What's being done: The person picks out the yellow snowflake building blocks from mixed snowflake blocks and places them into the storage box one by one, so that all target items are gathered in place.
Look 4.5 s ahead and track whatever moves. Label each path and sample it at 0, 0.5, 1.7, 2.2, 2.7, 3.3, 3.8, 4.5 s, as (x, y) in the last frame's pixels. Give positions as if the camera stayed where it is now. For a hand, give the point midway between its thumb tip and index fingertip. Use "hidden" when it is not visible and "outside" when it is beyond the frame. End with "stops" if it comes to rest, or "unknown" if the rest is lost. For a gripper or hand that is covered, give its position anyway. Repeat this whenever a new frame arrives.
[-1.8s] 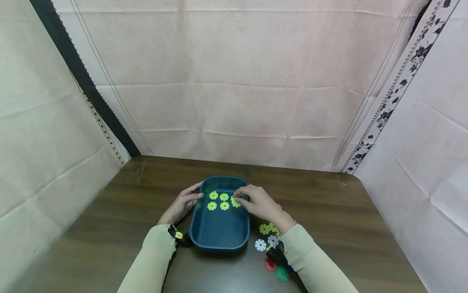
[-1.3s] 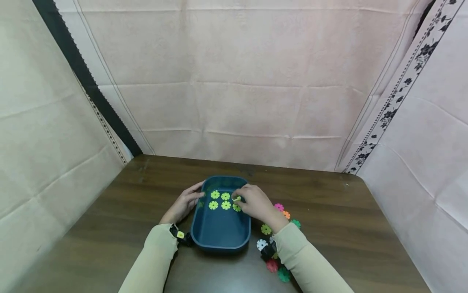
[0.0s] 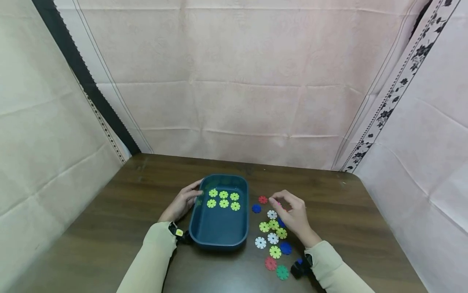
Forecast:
yellow snowflake block: (264, 227) (264, 227) (264, 227) (264, 225) (267, 222) (268, 222) (269, 218) (268, 218)
right hand: (269, 201) (284, 204) (262, 227) (263, 228) (266, 221) (268, 220) stops

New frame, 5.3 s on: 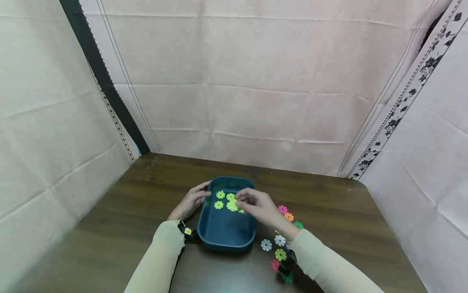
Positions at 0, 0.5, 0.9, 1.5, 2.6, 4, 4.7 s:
yellow snowflake block: (233, 205) (216, 213) stops
right hand: (235, 202) (216, 207) (221, 197) (249, 207) (282, 222) (275, 228) (279, 223)

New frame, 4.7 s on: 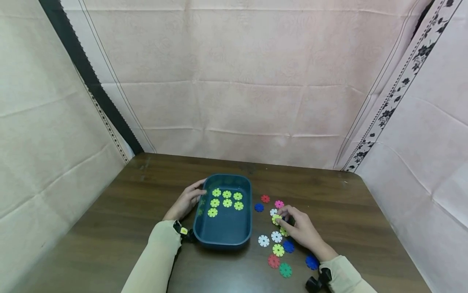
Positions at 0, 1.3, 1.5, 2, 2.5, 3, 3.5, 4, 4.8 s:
yellow snowflake block: (276, 220) (277, 215) (273, 211) (225, 213) stops
right hand: (275, 219) (277, 213) (271, 207) (221, 210) (237, 201) (289, 224) (289, 228) stops

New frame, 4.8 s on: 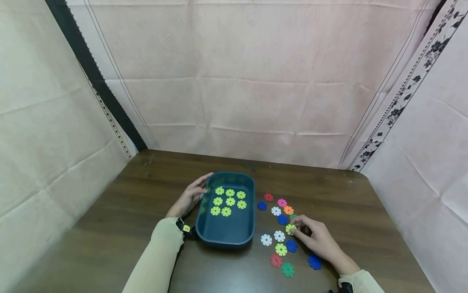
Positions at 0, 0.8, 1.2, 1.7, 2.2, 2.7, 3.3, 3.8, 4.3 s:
yellow snowflake block: (290, 230) (281, 218) (252, 206) (239, 211) stops
right hand: (289, 228) (280, 216) (251, 205) (235, 209) (234, 206) (254, 210) (278, 220) (285, 236) (299, 233)

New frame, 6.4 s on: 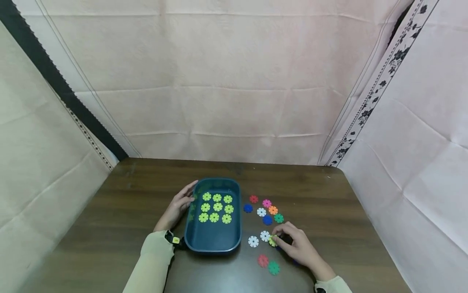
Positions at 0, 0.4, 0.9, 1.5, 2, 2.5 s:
yellow snowflake block: (273, 240) (273, 235) (248, 222) (207, 233) (207, 235) (206, 239)
right hand: (271, 238) (273, 232) (247, 220) (204, 230) stops

